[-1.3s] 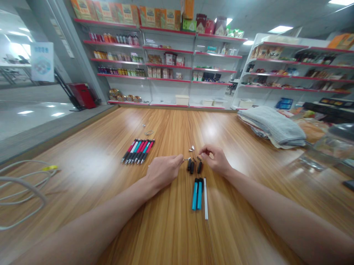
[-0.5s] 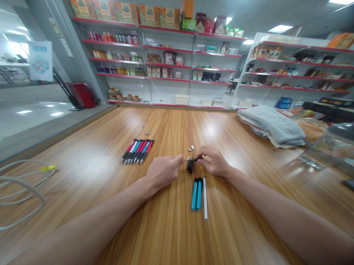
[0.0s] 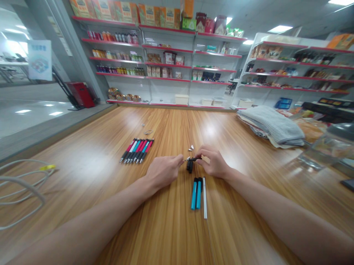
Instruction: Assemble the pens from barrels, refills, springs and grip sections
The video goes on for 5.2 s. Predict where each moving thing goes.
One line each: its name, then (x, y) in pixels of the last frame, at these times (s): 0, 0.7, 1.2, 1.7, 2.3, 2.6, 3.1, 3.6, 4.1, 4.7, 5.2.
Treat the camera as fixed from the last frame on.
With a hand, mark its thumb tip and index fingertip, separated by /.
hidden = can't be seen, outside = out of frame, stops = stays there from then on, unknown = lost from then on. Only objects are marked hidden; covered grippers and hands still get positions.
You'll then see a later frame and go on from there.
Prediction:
black grip section: (196, 158) (184, 162) (186, 162) (186, 163) (186, 163) (185, 163) (186, 163) (187, 163) (187, 164) (185, 159) (183, 158)
left hand: (183, 162)/(179, 165) (185, 166)/(183, 160) (185, 166)/(184, 164) (182, 165)/(182, 166) (184, 164)/(183, 166) (185, 166)/(185, 164) (185, 167)/(185, 165) (184, 165)/(183, 168) (185, 168)/(186, 167) (185, 163)/(182, 166) (182, 160)/(179, 165)
right hand: (198, 161)/(197, 160) (191, 165)/(187, 162) (193, 165)/(187, 162) (189, 165)/(189, 162) (190, 165)/(192, 167) (191, 166)/(192, 167) (191, 164)/(197, 170) (190, 165)/(196, 168) (191, 169)/(199, 174) (200, 152)/(201, 156) (198, 160)/(194, 158)

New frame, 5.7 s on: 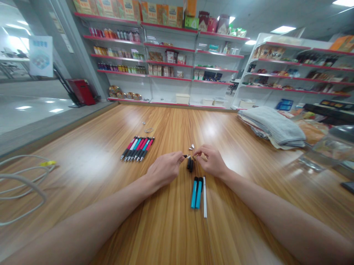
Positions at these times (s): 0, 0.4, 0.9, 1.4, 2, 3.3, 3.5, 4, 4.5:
white pen barrel with refill: (171, 161) (168, 154) (172, 155) (170, 157) (171, 162) (173, 165) (172, 166) (172, 157) (171, 157)
black grip section: (184, 156) (171, 143) (173, 143) (170, 140) (171, 146) (175, 149) (176, 148) (174, 144) (182, 154)
small metal spring: (192, 156) (185, 149) (174, 138) (170, 134) (171, 140) (175, 143) (176, 142) (175, 138) (188, 152)
left hand: (183, 158)/(181, 164) (174, 147)/(174, 153) (176, 144)/(176, 153) (172, 143)/(174, 150) (174, 145)/(175, 151) (176, 145)/(178, 154) (177, 147)/(178, 155) (177, 148)/(177, 155) (185, 160)/(185, 159)
right hand: (199, 157)/(195, 156) (195, 154)/(189, 149) (194, 155)/(188, 152) (193, 155)/(188, 154) (192, 156)/(186, 155) (193, 156)/(192, 157) (193, 155)/(192, 156) (198, 150)/(196, 152) (197, 151)/(195, 153)

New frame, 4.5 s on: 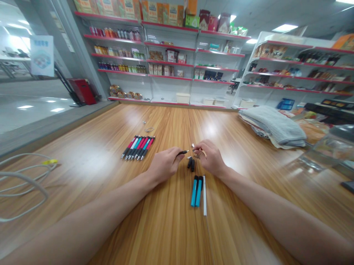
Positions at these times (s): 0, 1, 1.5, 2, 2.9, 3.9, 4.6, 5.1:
black grip section: (183, 152) (184, 155) (185, 156) (185, 156) (186, 157) (185, 159) (166, 140) (169, 140)
silver cone pen tip: (193, 150) (189, 154) (189, 155) (189, 156) (190, 157) (189, 159) (166, 136) (169, 136)
left hand: (185, 159)/(185, 157) (184, 158)/(185, 157) (184, 158)/(187, 156) (184, 158)/(186, 156) (184, 158)/(185, 158) (184, 161)/(185, 161) (172, 145)/(168, 135) (174, 144)/(172, 136)
right hand: (197, 150)/(195, 152) (192, 156)/(189, 156) (191, 157)/(190, 159) (192, 157)/(192, 160) (193, 158)/(191, 162) (192, 161)/(194, 167) (193, 154)/(198, 162) (191, 157)/(196, 163)

